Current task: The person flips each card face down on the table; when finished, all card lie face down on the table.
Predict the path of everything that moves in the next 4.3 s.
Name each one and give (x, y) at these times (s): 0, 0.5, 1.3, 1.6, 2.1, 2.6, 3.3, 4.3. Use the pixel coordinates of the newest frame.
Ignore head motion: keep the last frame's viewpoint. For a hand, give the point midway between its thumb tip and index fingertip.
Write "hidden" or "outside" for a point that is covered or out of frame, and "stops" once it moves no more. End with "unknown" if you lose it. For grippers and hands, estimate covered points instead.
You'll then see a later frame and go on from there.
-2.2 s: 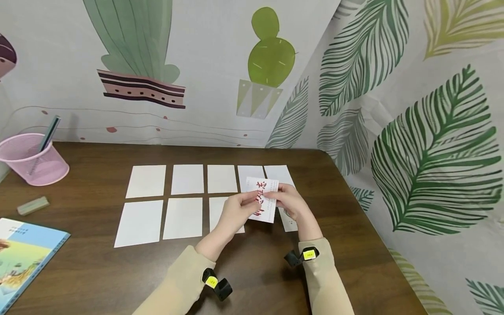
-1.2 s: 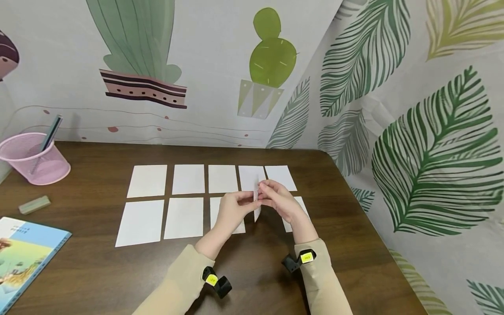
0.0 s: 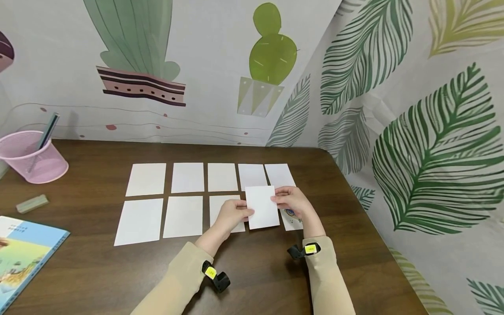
left hand: (253, 210) (251, 213) (249, 210) (251, 209) (252, 210) (270, 217) (285, 206) (287, 210)
right hand: (273, 196) (272, 201) (272, 201) (271, 201) (275, 199) (297, 196) (299, 200) (292, 210)

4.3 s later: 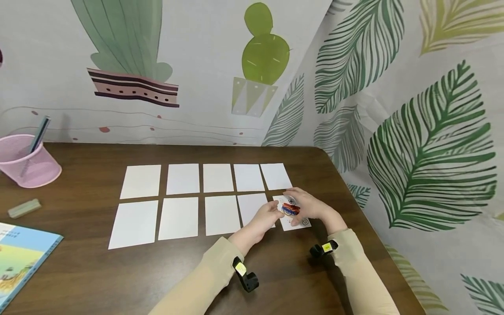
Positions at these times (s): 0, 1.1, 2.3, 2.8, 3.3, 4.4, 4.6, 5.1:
white card with red and blue picture: (291, 212) (292, 211) (291, 212) (292, 210) (292, 209) (292, 196) (293, 195) (295, 192)
left hand: (283, 209) (282, 207) (283, 213) (279, 210) (282, 209) (289, 197) (293, 195) (300, 197)
right hand: (287, 209) (297, 209) (300, 211) (300, 213) (299, 213) (291, 193) (290, 191) (299, 189)

